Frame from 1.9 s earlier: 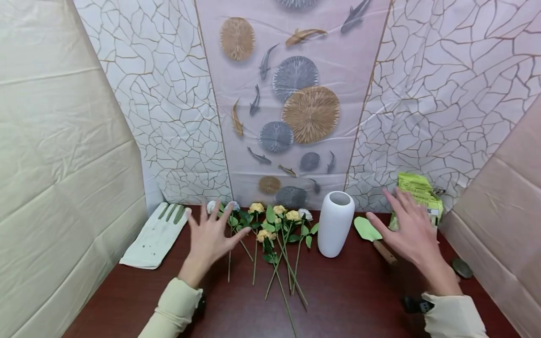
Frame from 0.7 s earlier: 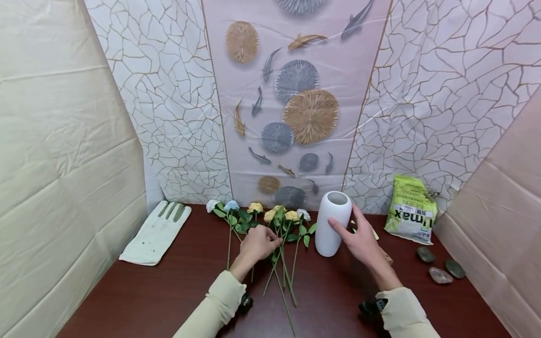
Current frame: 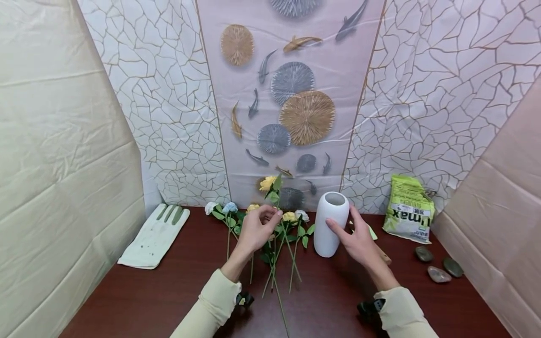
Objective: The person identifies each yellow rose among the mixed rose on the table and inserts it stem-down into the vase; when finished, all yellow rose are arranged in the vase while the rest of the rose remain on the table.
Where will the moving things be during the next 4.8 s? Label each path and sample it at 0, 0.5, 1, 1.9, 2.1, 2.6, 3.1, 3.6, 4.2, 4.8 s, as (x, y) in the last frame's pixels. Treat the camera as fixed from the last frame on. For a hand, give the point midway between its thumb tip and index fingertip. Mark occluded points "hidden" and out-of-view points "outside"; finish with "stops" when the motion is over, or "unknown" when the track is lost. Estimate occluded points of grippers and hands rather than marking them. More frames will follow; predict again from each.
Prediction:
yellow rose: (268, 184) (257, 138) (301, 130) (352, 187) stops
yellow rose: (264, 235) (264, 235) (264, 235) (264, 235) (264, 235) (264, 235) (264, 235) (264, 235) (265, 229) (234, 199)
left hand: (286, 213) (285, 166) (320, 159) (339, 197) (332, 198) (288, 219) (271, 230) (268, 247) (273, 246) (250, 214)

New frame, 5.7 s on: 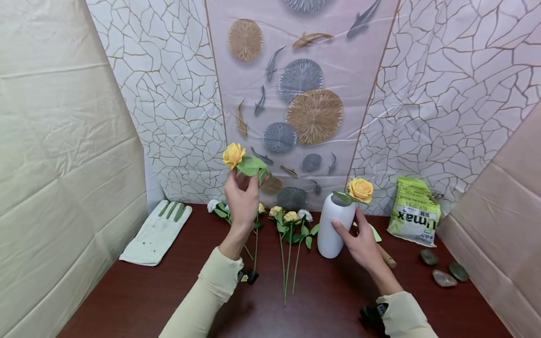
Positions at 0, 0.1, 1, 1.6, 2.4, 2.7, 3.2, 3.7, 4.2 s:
yellow rose: (234, 156) (234, 147) (291, 144) (332, 156) (344, 176) stops
left hand: (258, 162) (259, 155) (308, 157) (337, 176) (337, 190) (318, 197) (271, 219) (264, 234) (265, 242)

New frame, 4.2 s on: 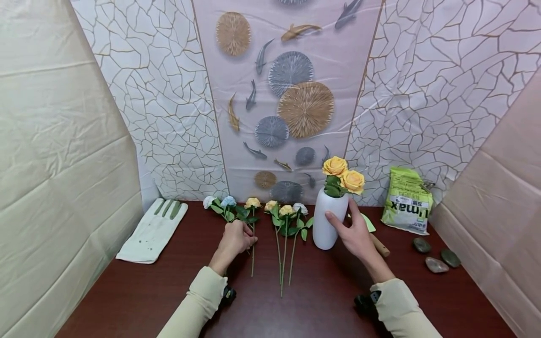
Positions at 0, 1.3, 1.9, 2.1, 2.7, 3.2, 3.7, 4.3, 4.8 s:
yellow rose: (253, 204) (271, 164) (261, 107) (256, 108) (291, 127) (315, 130) (304, 137) (317, 152) (327, 157)
left hand: (261, 237) (275, 212) (299, 160) (304, 154) (323, 174) (329, 180) (329, 185) (327, 175) (328, 181)

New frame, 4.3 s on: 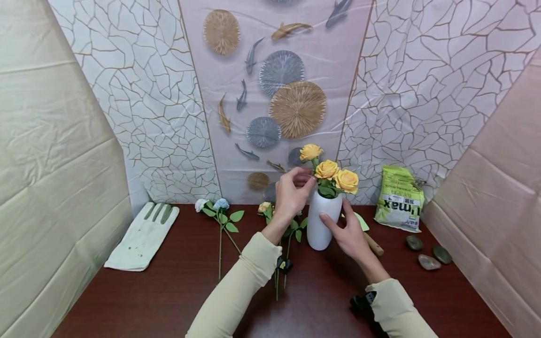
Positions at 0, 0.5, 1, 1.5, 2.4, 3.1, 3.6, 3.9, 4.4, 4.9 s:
yellow rose: (310, 152) (323, 157) stops
yellow rose: (280, 212) (280, 212) (280, 212) (280, 212) (280, 212) (287, 192) (279, 164) (249, 140) (251, 115) (268, 132)
left hand: (320, 176) (322, 181) (286, 211) (282, 233) (287, 247) (286, 232) (284, 211) (283, 185) (296, 159) (308, 170)

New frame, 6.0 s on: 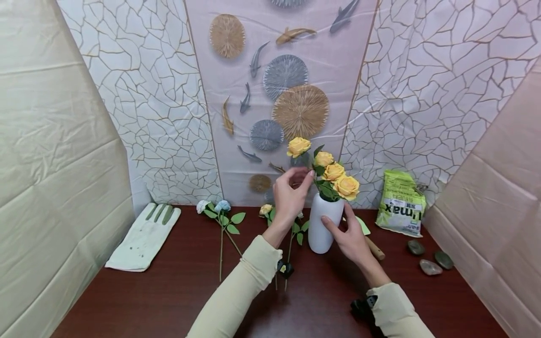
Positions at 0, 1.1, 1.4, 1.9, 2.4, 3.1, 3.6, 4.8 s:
yellow rose: (298, 147) (318, 157) stops
yellow rose: (265, 210) (265, 210) (265, 210) (265, 210) (265, 210) (267, 210) (273, 190) (265, 115)
left hand: (317, 171) (321, 188) (301, 198) (278, 224) (277, 236) (282, 236) (276, 221) (293, 155)

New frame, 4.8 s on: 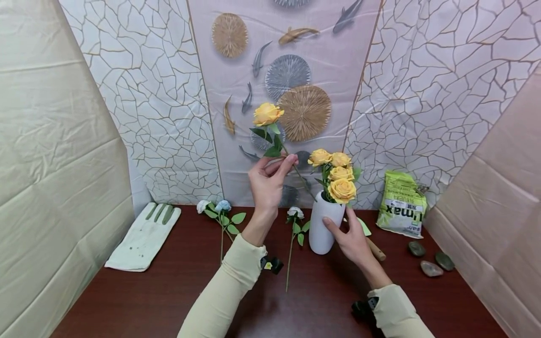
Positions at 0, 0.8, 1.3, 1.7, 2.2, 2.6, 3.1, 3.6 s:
yellow rose: (268, 115) (299, 138) (304, 155) (306, 155) (316, 163) stops
left hand: (295, 156) (316, 172) (321, 186) (323, 184) (326, 191) (327, 189) (324, 180) (326, 184)

